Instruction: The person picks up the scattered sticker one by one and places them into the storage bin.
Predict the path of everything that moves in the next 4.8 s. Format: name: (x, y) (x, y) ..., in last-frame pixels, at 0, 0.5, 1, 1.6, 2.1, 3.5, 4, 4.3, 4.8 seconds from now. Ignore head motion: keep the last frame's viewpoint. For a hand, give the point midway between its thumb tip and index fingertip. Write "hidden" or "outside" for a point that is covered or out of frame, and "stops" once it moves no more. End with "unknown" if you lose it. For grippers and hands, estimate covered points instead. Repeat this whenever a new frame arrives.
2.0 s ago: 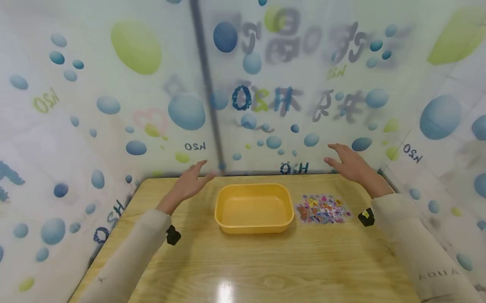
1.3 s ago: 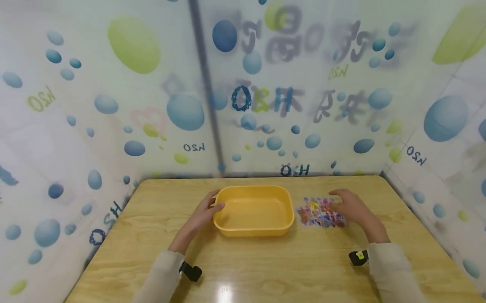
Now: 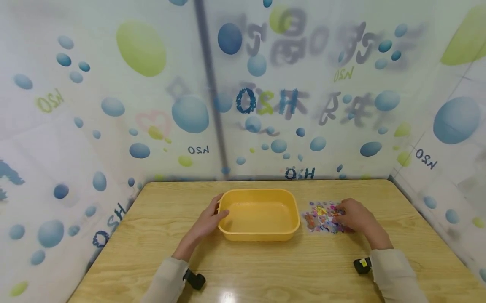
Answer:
clear sticker sheet with yellow and pink cartoons: (326, 215) (326, 216) (326, 216) (326, 216) (327, 216) (331, 205) (324, 198) (317, 195) (301, 193)
right hand: (330, 216) (330, 218) (330, 214) (331, 221) (335, 216) (341, 198) (333, 193) (327, 191) (310, 191)

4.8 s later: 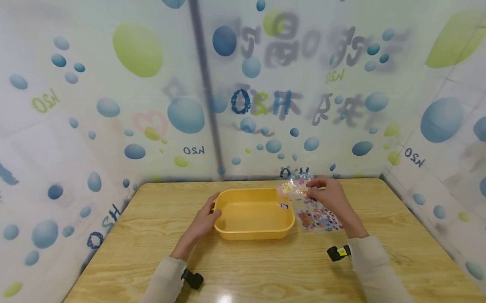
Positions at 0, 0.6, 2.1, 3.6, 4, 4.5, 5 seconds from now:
clear sticker sheet with yellow and pink cartoons: (295, 191) (282, 200) (254, 214) (255, 218) stops
right hand: (304, 190) (285, 192) (251, 205) (260, 215) (259, 215) (260, 211) (275, 205)

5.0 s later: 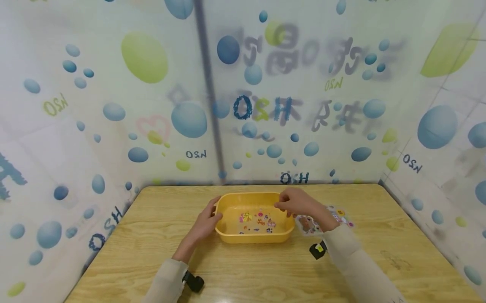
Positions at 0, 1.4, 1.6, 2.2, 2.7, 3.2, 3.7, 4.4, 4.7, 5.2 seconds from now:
right hand: (276, 209) (318, 212) (322, 211) (331, 213) (335, 215) (335, 216) (335, 217) (334, 217) (334, 215) (330, 214)

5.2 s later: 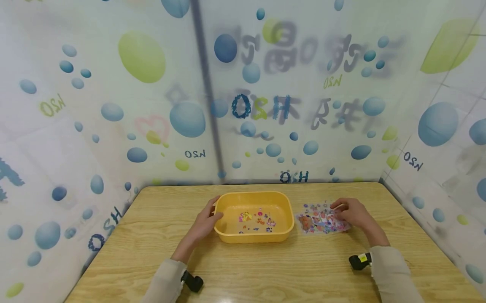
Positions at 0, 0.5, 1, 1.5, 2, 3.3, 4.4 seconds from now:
clear sticker sheet with small colorful stickers: (320, 216) (321, 215) (322, 212) (321, 209) (318, 206) (289, 202) (268, 209)
right hand: (330, 213) (328, 210) (327, 204) (326, 197) (325, 195) (292, 193) (268, 201)

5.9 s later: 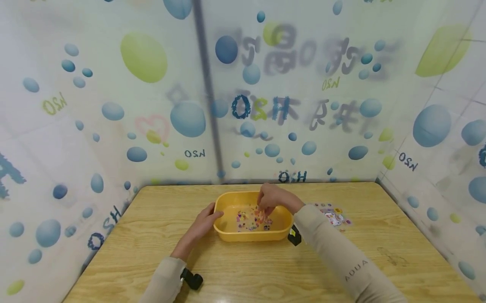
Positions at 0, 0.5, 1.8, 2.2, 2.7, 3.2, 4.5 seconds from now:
right hand: (254, 207) (260, 212) (260, 215) (264, 208) (279, 204) (300, 203) (336, 213)

